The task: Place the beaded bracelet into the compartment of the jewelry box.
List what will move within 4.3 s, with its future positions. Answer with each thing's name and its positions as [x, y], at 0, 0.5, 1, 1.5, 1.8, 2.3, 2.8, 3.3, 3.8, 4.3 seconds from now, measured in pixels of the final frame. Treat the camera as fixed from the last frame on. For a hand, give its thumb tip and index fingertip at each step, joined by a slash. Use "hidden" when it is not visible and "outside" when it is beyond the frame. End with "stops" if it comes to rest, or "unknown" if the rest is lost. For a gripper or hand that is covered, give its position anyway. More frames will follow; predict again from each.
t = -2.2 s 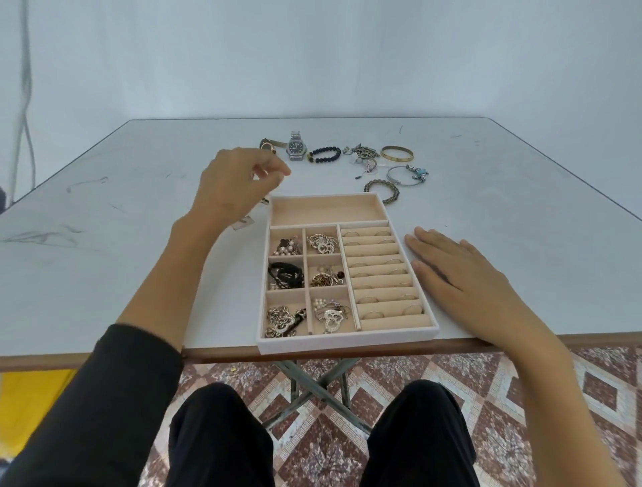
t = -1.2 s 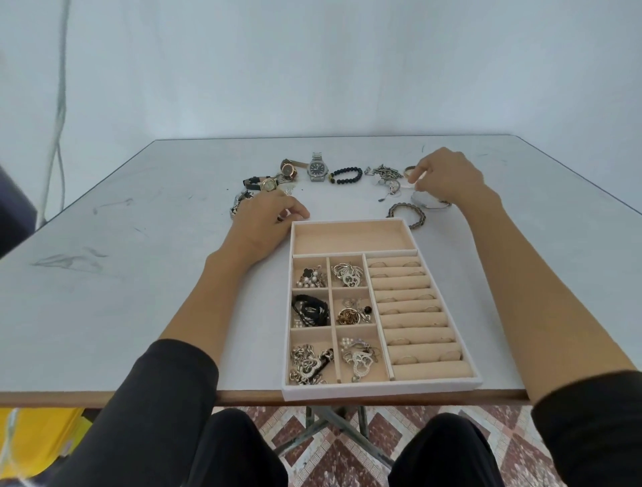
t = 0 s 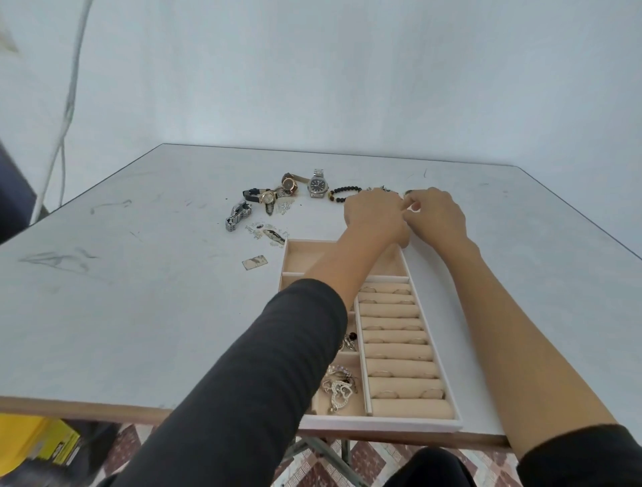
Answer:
brown beaded bracelet: [379, 222] [332, 203] [303, 207] [309, 204] [302, 193] [294, 191] [294, 195] [295, 198] stops
black beaded bracelet: [343, 193] [343, 193] [335, 194] [334, 207] [337, 193] [323, 288] [328, 308] [328, 312] [335, 326] [332, 334]
left hand: [401, 233]/[393, 216] [335, 197]/[333, 204] [310, 197]/[307, 198] [313, 198]/[310, 194] [299, 192]/[307, 184] [292, 191]/[301, 181] [293, 194]/[301, 185] [294, 198]/[303, 188] [295, 199]/[304, 191] [296, 202]/[304, 193]
right hand: [412, 214]/[400, 210] [397, 204]/[390, 195] [346, 204]/[334, 188] [347, 199]/[344, 199] [344, 186]/[342, 182] [329, 283]/[307, 264] [332, 299]/[319, 296] [337, 298]/[320, 295] [350, 314]/[331, 316] [337, 332]/[322, 314]

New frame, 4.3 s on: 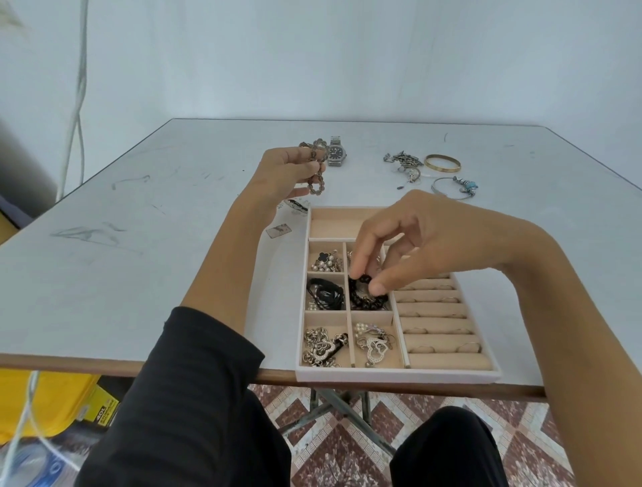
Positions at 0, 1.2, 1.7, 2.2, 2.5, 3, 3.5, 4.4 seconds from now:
brown beaded bracelet: [318, 167] [320, 165] [322, 156] [336, 182] [357, 225] [381, 319] [382, 334] [383, 352]
black beaded bracelet: [366, 293] [373, 302] [386, 299] stops
left hand: [318, 167]/[325, 159] [319, 166]/[327, 158] [326, 158]/[330, 145] [347, 162]/[351, 151] [378, 206]/[386, 182] [398, 308]/[409, 285] [377, 314]/[407, 295] [410, 341]/[390, 328]
right hand: [372, 291]/[355, 274] [356, 298]/[350, 286] [442, 252]/[425, 244] [457, 272]/[438, 244] stops

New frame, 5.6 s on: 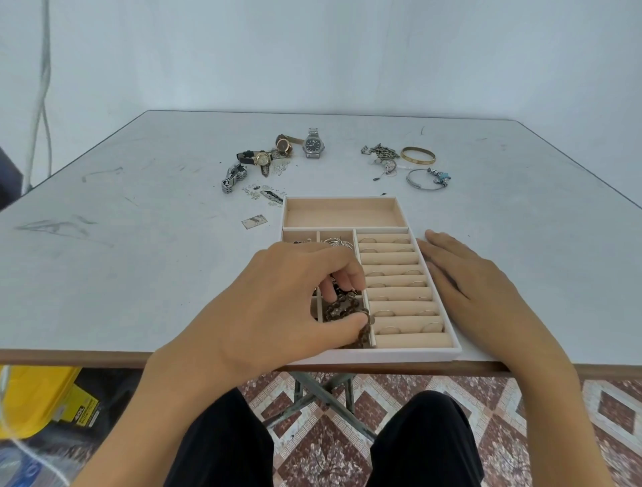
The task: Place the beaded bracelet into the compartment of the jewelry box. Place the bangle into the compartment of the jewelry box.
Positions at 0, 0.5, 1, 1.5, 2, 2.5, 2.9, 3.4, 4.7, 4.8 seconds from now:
brown beaded bracelet: [346, 313] [350, 328] [336, 320] [348, 332] [350, 336] [347, 334] stops
left hand: [370, 320]/[367, 294] [351, 309]/[373, 295] [387, 319]/[371, 331] [372, 329]/[371, 325] [356, 333]/[367, 326] [350, 322]/[366, 319] [351, 320]/[370, 321] [308, 227]/[319, 225] [279, 192]/[297, 188] [279, 191]/[297, 188]
right hand: [426, 259]/[408, 235] [426, 259]/[408, 235] [425, 259]/[408, 234] [426, 258]/[408, 235] [426, 260]/[407, 235] [425, 259]/[407, 235] [426, 260]/[407, 235] [425, 259]/[408, 235] [398, 145]/[388, 145] [392, 151]/[388, 151]

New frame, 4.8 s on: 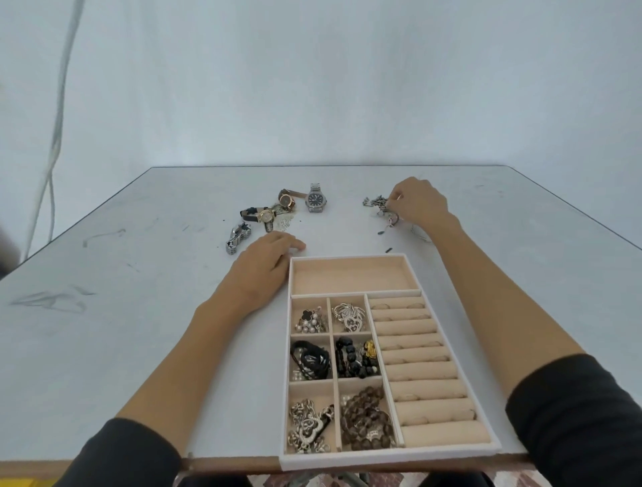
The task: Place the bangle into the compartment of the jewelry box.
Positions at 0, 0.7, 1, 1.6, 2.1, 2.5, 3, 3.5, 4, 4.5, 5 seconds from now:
silver chain bracelet with pale stones: [389, 215] [398, 213] [384, 194] [417, 178] [449, 158] [440, 161] [429, 174] [427, 180] [422, 182] stops
silver bangle with blue charms: [421, 234] [421, 234] [421, 234] [421, 234] [441, 233] [403, 235] [380, 239] [389, 275] [390, 276] [408, 279] [409, 275]
left hand: [284, 250]/[302, 245] [291, 253]/[303, 249] [288, 253]/[303, 248] [342, 215]/[353, 214] [419, 225]/[410, 222] [377, 218]/[378, 222] [351, 231]/[348, 237] [363, 263]/[363, 267] [390, 265]/[365, 261] [405, 268]/[391, 263] [414, 275]/[407, 262]
right hand: [394, 203]/[390, 203] [393, 208]/[392, 206] [392, 189]/[394, 189] [425, 158]/[420, 158] [448, 154]/[443, 147] [434, 155]/[429, 149] [425, 167]/[425, 162] [423, 169]/[422, 167] [416, 166]/[414, 167] [413, 168]/[413, 170] [412, 170]/[412, 173]

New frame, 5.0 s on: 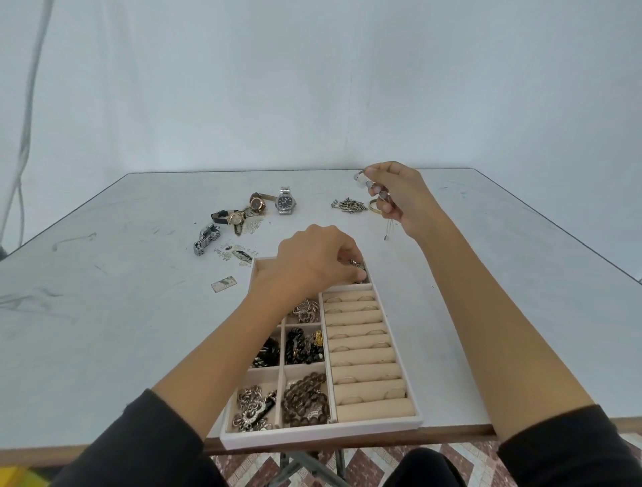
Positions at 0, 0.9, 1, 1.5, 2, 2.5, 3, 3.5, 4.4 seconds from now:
silver chain bracelet with pale stones: [373, 186] [369, 190] [369, 191] [367, 192] [368, 193] [365, 182] [319, 202] [331, 267] [342, 265]
silver bangle with blue charms: [358, 269] [344, 270] [339, 268] [313, 262] [343, 272] stops
left hand: [367, 271]/[361, 258] [323, 267]/[318, 270] [317, 261]/[314, 267] [297, 245]/[295, 250] [314, 266]/[317, 271] [308, 261]/[321, 262] [238, 263]/[244, 252] stops
right hand: [367, 173]/[367, 175] [364, 176]/[363, 178] [363, 177]/[362, 178] [362, 180]/[361, 180] [363, 178]/[363, 179] [358, 167]/[357, 167] [308, 185]/[306, 187] [327, 251]/[321, 251] [341, 245]/[325, 244]

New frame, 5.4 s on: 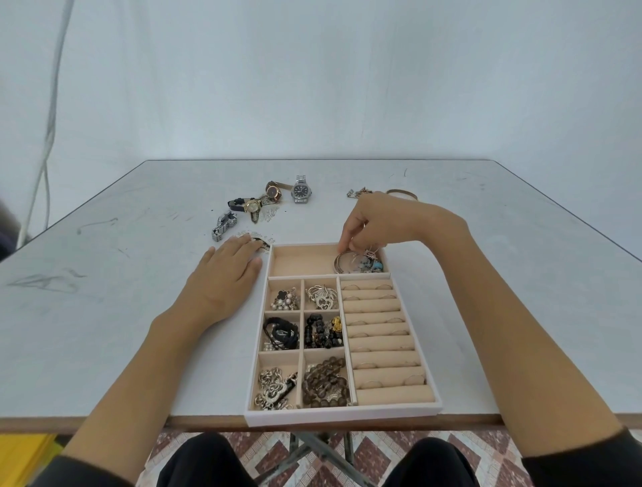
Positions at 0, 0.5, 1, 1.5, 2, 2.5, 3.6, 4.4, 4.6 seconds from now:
gold bangle: [401, 195] [401, 195] [401, 195] [397, 197] [397, 209] [395, 216] [355, 257] [360, 259] [360, 259]
right hand: [357, 245]/[339, 252] [351, 251]/[342, 255] [406, 214]/[395, 207] [410, 212]/[407, 197] [396, 210]/[410, 214] [371, 206]/[383, 201] [343, 266]/[341, 242] [361, 205]/[367, 211] [394, 202]/[391, 197]

